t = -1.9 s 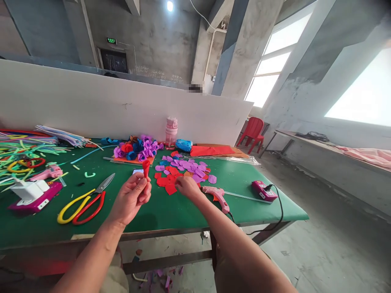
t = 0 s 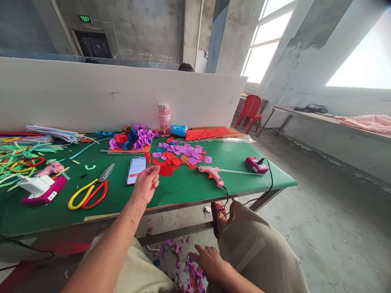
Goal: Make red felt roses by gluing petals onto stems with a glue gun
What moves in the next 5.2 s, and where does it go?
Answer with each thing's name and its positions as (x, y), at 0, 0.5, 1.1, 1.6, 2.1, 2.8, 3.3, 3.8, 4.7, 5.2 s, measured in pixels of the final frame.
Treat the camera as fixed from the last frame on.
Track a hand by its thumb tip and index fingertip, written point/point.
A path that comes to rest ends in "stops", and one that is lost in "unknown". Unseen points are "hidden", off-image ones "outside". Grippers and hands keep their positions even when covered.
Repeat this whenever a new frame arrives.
red felt rosebud on stem: (148, 160) (170, 168) (170, 169) (171, 171) (166, 168) (158, 164) (171, 170) (177, 174) stops
red felt petal: hidden (180, 185) (180, 184) (180, 185) (183, 183) (166, 179) (177, 186) (177, 191) stops
pink hot glue gun with long glue stick: (213, 173) (213, 173) (213, 173) (213, 173) (213, 173) (213, 173) (213, 173) (213, 170) (201, 173) (198, 179)
left hand: (162, 168)/(159, 171) (178, 177)/(176, 181) (180, 180)/(178, 179) (178, 180)/(177, 180) (177, 183)/(180, 185) (166, 171)/(164, 173) (179, 181)/(177, 183) (178, 185)/(176, 188) (175, 187)/(174, 191) (173, 187)/(173, 190)
right hand: (199, 262)/(194, 261) (181, 184)/(183, 184) (182, 182)/(184, 186) (182, 182)/(184, 186) (187, 179)/(185, 180) (172, 167)/(172, 167) (190, 180)/(189, 182) (215, 174)/(218, 176) (203, 178)/(201, 184) (199, 188)/(196, 187)

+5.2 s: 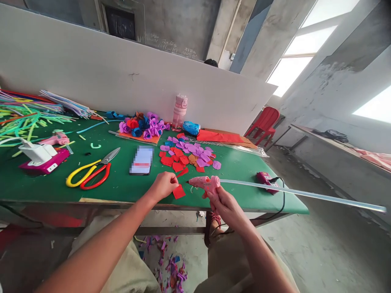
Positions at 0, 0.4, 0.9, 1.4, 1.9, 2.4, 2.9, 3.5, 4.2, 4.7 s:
pink hot glue gun with long glue stick: (208, 184) (205, 186) (197, 192) (196, 194) (195, 193) (196, 193) (199, 191) (202, 191) (199, 192) (198, 192)
right hand: (208, 194)/(204, 191) (206, 196)/(202, 196) (202, 201)/(197, 199) (200, 204)/(198, 204) (199, 204)/(198, 205) (201, 202)/(197, 201) (203, 201)/(199, 198) (206, 200)/(200, 198) (203, 201)/(198, 199) (202, 201)/(199, 199)

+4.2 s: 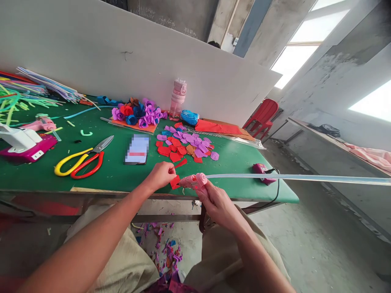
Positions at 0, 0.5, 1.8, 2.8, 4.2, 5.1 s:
red felt rosebud on stem: (180, 164) (180, 165) (180, 164) (180, 163) (179, 136) (194, 148)
red felt petal: (175, 182) (175, 182) (175, 182) (176, 182) (198, 150) (201, 152)
pink hot glue gun with long glue stick: (196, 181) (196, 182) (193, 183) hidden (224, 169) (224, 169)
left hand: (174, 175)/(174, 178) (173, 176)/(174, 178) (174, 175)/(174, 178) (177, 174)/(175, 176) (178, 149)/(174, 150) (191, 160)/(189, 160)

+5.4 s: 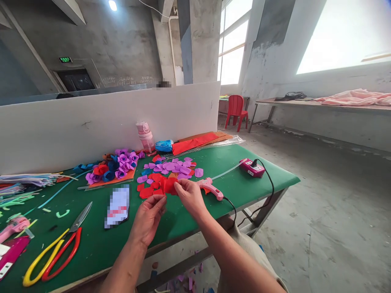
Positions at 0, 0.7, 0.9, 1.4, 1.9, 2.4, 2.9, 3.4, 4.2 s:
right hand: (176, 184)/(177, 193) (173, 185)/(173, 193) (173, 184)/(174, 194) (172, 185)/(173, 193) (172, 185)/(173, 194) (173, 185)/(173, 193) (174, 184)/(174, 193) (173, 186)/(172, 194) (167, 198)/(162, 191)

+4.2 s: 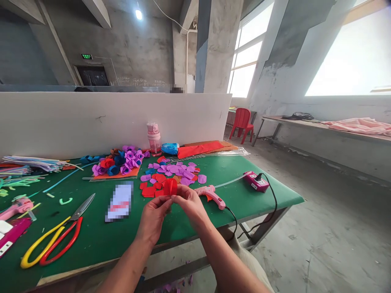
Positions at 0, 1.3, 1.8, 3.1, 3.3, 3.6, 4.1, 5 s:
red felt rosebud on stem: (170, 189) (165, 189) (165, 190) (161, 190) stops
red felt petal: (171, 187) (167, 188) (167, 188) (164, 188) stops
left hand: (173, 200)/(171, 200) (164, 195)/(164, 193) stops
right hand: (173, 198)/(168, 190) (166, 199)/(165, 198) stops

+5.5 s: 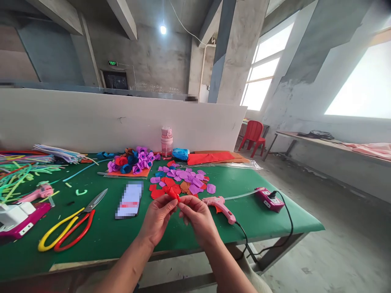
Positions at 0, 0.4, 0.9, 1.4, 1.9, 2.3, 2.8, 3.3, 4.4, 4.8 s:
red felt rosebud on stem: (173, 194) (173, 192) (173, 194) (171, 195) (173, 204) (173, 200) (172, 194) (167, 197) stops
red felt petal: (175, 193) (175, 191) (175, 193) (173, 194) (174, 204) (173, 200) (173, 193) (169, 196) stops
left hand: (177, 201)/(177, 198) (177, 202)/(179, 197) (177, 204)/(178, 204) (176, 204)/(176, 204) (175, 207)/(173, 208) (173, 208)/(172, 209) (171, 207)/(171, 201) (172, 208)/(173, 205) (169, 206)/(171, 203) (169, 206)/(171, 206)
right hand: (180, 204)/(178, 202) (181, 202)/(179, 202) (181, 208)/(181, 206) (177, 208)/(178, 212) (172, 209)/(171, 208) (171, 211)/(170, 211) (172, 208)/(170, 210) (169, 213)/(166, 216) stops

